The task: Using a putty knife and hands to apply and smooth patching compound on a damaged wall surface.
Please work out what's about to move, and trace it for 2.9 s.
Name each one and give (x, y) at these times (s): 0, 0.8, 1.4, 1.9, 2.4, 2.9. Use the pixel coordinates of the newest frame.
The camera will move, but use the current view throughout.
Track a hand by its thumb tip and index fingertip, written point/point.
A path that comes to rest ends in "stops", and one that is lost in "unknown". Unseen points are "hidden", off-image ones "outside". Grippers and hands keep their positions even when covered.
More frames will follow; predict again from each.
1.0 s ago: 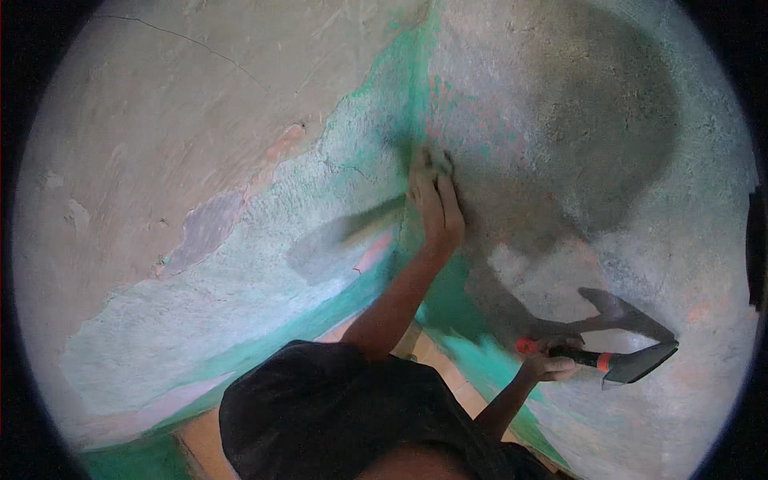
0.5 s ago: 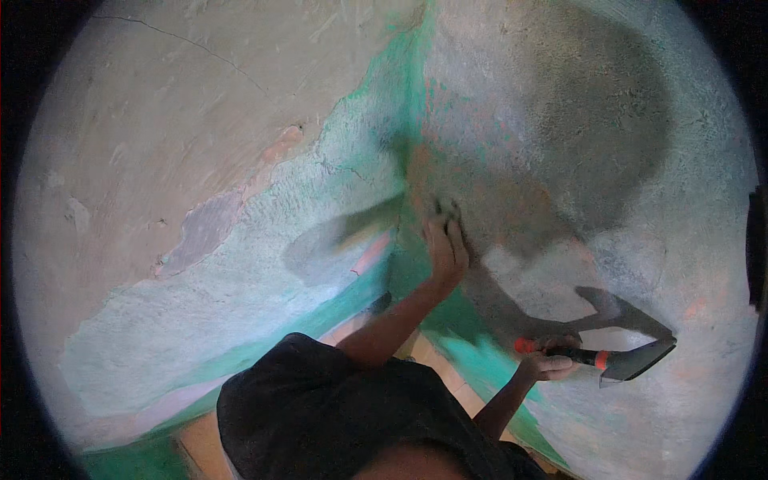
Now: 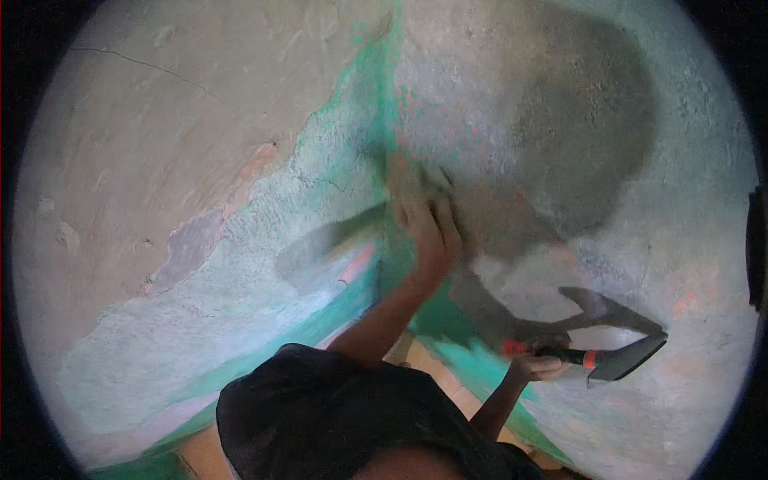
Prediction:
small sanding block: (426, 182) (500, 243) (426, 118) (431, 94) (430, 123) (445, 144)
putty knife with red and black handle: (593, 359) (587, 358) (581, 354) (573, 351) stops
left hand: (440, 206)/(437, 202) (491, 257)/(493, 251) (443, 139)/(442, 137) (457, 116)/(458, 119) (445, 144)/(443, 149) (450, 164)/(450, 168)
right hand: (559, 359)/(551, 343) (551, 360)/(553, 336) (552, 357)/(552, 335) (549, 351)/(542, 333) stops

